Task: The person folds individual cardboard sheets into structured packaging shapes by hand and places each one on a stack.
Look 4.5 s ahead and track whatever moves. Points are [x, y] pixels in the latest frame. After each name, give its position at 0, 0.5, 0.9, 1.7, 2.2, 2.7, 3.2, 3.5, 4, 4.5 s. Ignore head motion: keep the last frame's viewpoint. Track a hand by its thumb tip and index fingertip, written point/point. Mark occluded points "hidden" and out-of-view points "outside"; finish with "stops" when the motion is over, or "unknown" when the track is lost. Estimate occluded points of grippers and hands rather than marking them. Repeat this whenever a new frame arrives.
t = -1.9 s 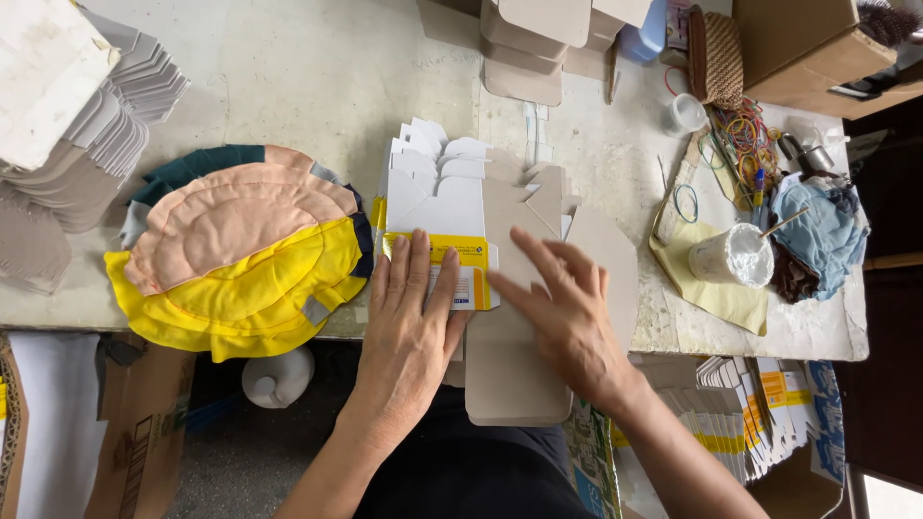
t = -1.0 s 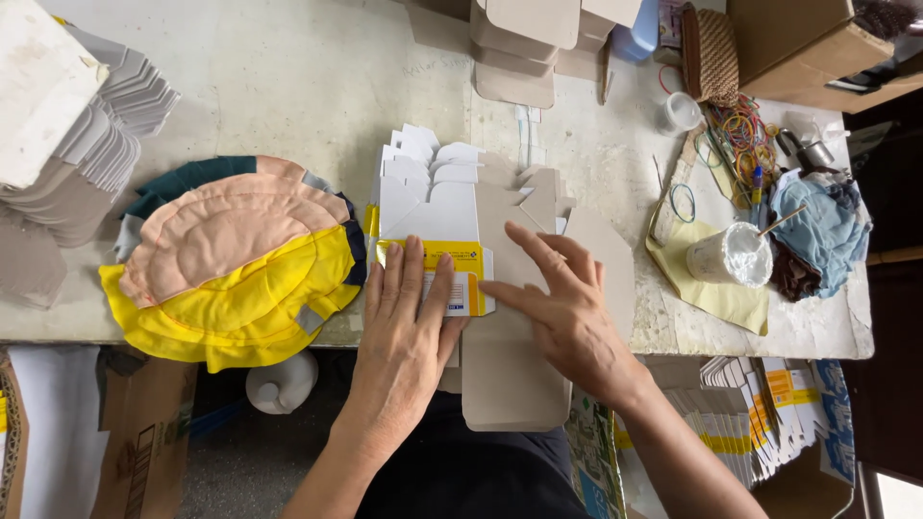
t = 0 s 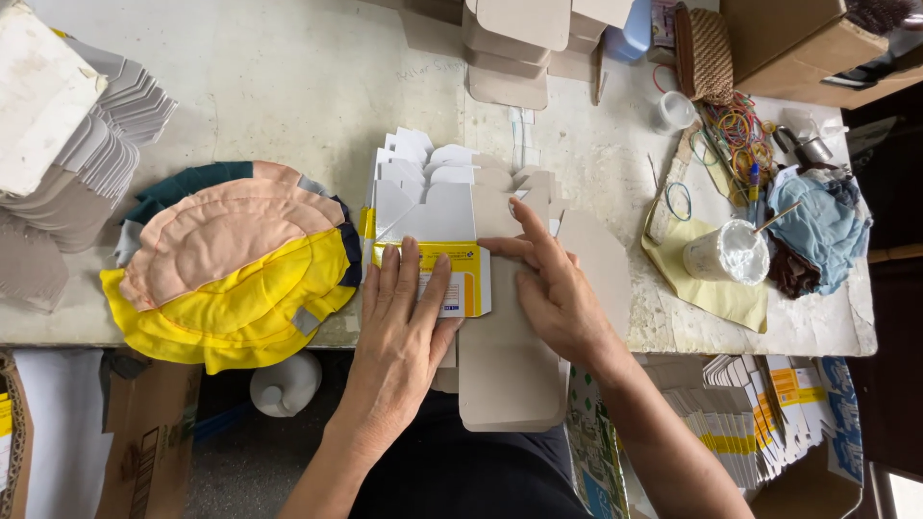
yellow and peach patchwork cloth pad: [235, 264] [235, 264] [235, 264] [223, 253] [382, 267] [192, 249] [185, 252] stops
cardboard box blank with yellow print: [499, 293] [500, 286] [474, 275] [480, 269] [484, 274] [477, 276] [471, 271] [463, 270] [463, 270] hidden
cardboard box blank with yellow print: [522, 19] [522, 19] [522, 19] [522, 19] [522, 19] [522, 19] [522, 19] [522, 19] outside [443, 276]
left hand: [459, 319]/[439, 259] [459, 312]/[437, 252] [462, 302]/[443, 242] [301, 276]/[302, 227] [475, 278]/[473, 226] [270, 278]/[292, 209] [483, 295]/[479, 233] [485, 301]/[482, 236] [486, 304]/[479, 239] [460, 320]/[456, 274]
right hand: [524, 273]/[517, 199] [651, 281]/[731, 209] [498, 282]/[547, 198] [490, 272]/[527, 206] [491, 274]/[533, 205] [489, 276]/[551, 207] [515, 240]/[595, 149] [515, 42]/outside [582, 28]/outside [470, 301]/[501, 223]

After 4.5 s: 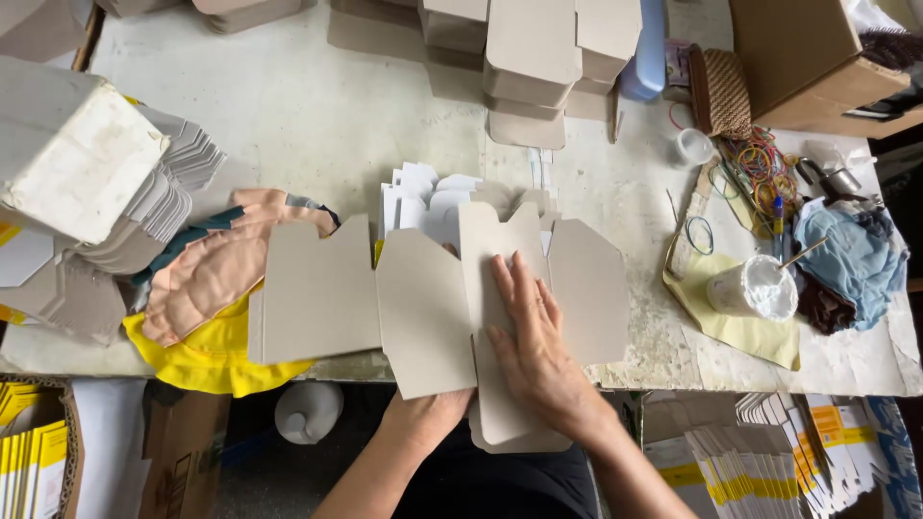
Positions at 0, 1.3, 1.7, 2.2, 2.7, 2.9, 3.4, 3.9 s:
cardboard box blank with yellow print: [469, 306] [483, 306] [504, 320] [501, 315] [505, 306] stops
left hand: [486, 348]/[481, 304] [375, 339]/[244, 312] [447, 317]/[435, 270] [458, 324]/[425, 251] [453, 318]/[448, 261] stops
right hand: [494, 330]/[523, 256] [483, 332]/[573, 257] [499, 343]/[517, 295] [536, 315]/[630, 262] [715, 442]/[868, 392] [789, 488]/outside [683, 383]/[751, 365] [793, 427]/[869, 418]

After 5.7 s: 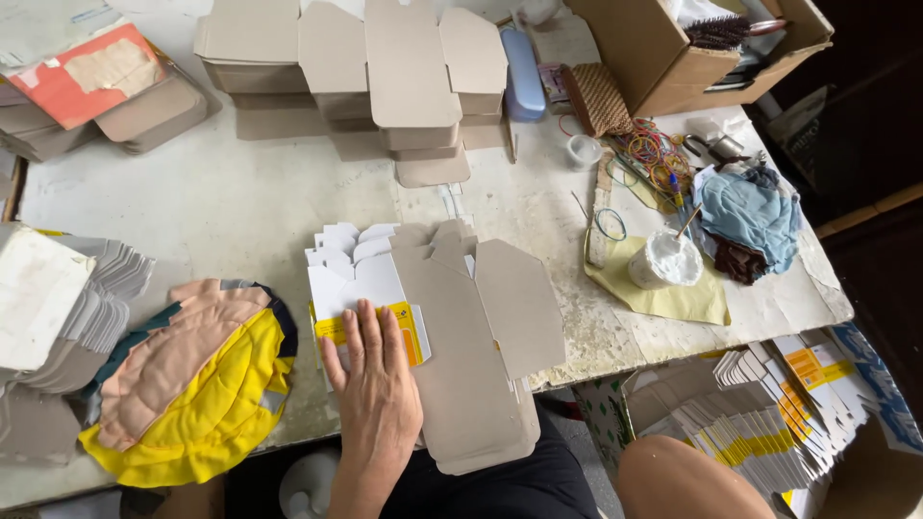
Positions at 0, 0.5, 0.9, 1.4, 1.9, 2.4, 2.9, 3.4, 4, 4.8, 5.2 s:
cardboard box blank with yellow print: [444, 337] [445, 342] [445, 338] [435, 348] [453, 350] [452, 354] [446, 354] [438, 355] [441, 351] stops
left hand: [398, 362]/[380, 311] [399, 366]/[381, 316] [402, 363]/[382, 311] [408, 387]/[387, 329] [412, 381]/[388, 329] [419, 389]/[389, 332] [416, 392]/[385, 333] [422, 386]/[387, 330] stops

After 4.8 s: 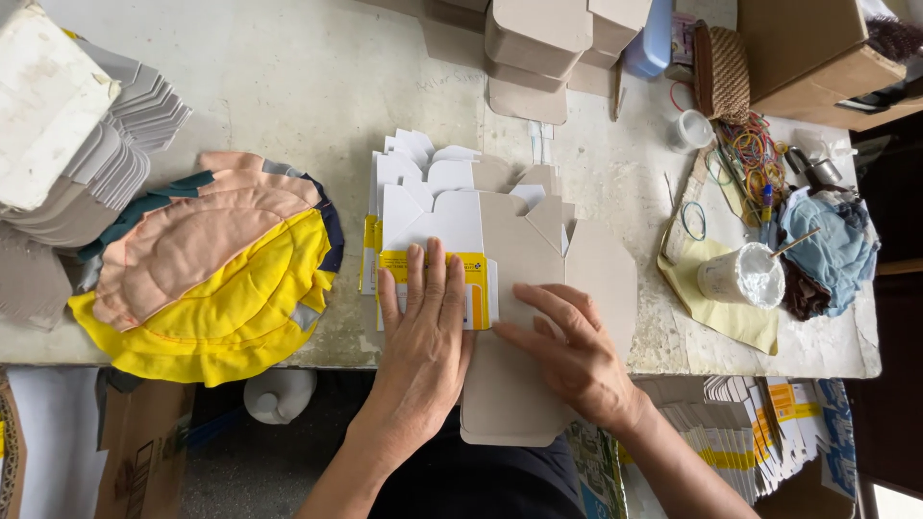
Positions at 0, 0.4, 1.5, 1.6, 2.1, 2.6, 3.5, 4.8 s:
yellow and peach patchwork cloth pad: [211, 268] [211, 268] [211, 268] [211, 268] [211, 268] [211, 268] [231, 338] [202, 262]
cardboard box blank with yellow print: [505, 303] [507, 303] [508, 305] [512, 304] [481, 301] [483, 302] [487, 300] [473, 296]
cardboard box blank with yellow print: [539, 19] [539, 19] [539, 19] [539, 19] [539, 19] [539, 19] [539, 19] [494, 6]
left hand: [469, 330]/[451, 261] [469, 333]/[453, 263] [468, 336]/[448, 265] [470, 333]/[448, 263] [469, 336]/[449, 257] [354, 272]/[340, 205] [291, 376]/[335, 310] [502, 317]/[490, 247]
right hand: [530, 325]/[499, 317] [546, 324]/[496, 300] [655, 296]/[757, 236] [675, 310]/[738, 229] [507, 301]/[554, 233] [504, 302]/[543, 241] [501, 299]/[551, 238] [602, 130]/[582, 44]

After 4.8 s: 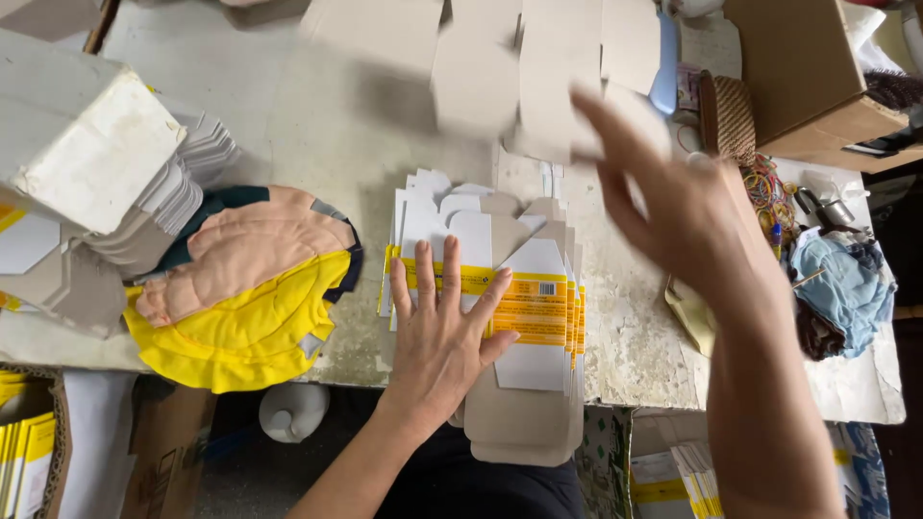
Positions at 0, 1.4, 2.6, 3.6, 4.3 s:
cardboard box blank with yellow print: [512, 65] [517, 317] [522, 329] [521, 324] [515, 318]
left hand: [517, 338]/[507, 272] [467, 337]/[466, 280] [488, 352]/[484, 292] [491, 340]/[472, 288] [495, 346]/[474, 289]
right hand: [608, 169]/[588, 97] [531, 327]/[588, 273] [736, 345]/[747, 313] [537, 318]/[526, 290] [530, 300]/[512, 281]

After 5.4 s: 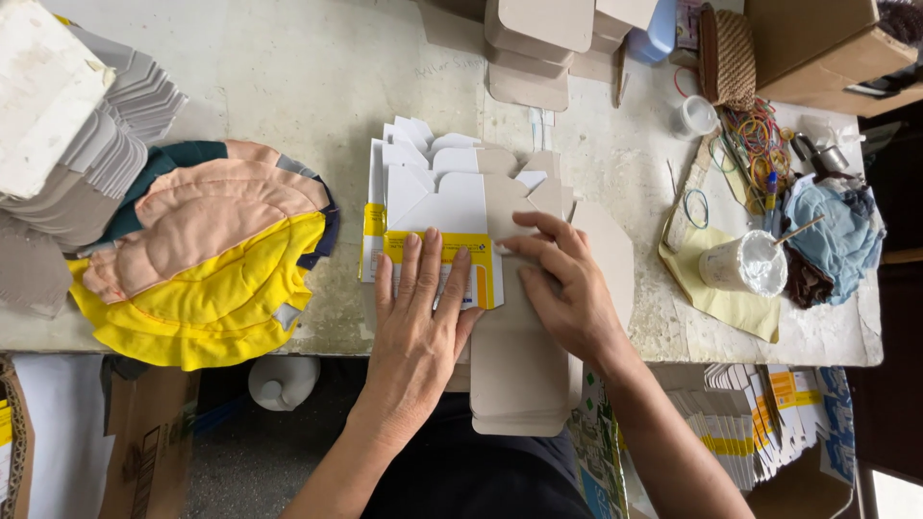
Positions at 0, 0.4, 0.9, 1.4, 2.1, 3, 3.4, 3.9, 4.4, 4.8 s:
yellow and peach patchwork cloth pad: [205, 254] [205, 254] [205, 254] [205, 254] [205, 254] [205, 254] [174, 251] [373, 308] [365, 274] [356, 273]
cardboard box blank with yellow print: [508, 285] [512, 285] [511, 289] [508, 289] [488, 283] [494, 280] [476, 288] [491, 296] stops
left hand: [482, 314]/[461, 256] [479, 313]/[462, 256] [481, 314]/[462, 256] [482, 315]/[463, 261] [481, 314]/[463, 253] [492, 318]/[469, 252] [268, 232]/[258, 203] [480, 330]/[482, 290] [470, 276]/[479, 227] [457, 285]/[456, 267]
right hand: [526, 273]/[505, 249] [536, 325]/[504, 316] [566, 345]/[552, 328] [591, 301]/[685, 208] [511, 286]/[548, 230] [512, 290]/[533, 235] [501, 291]/[539, 230] [503, 295]/[536, 234] [499, 300]/[529, 237] [498, 301]/[531, 233]

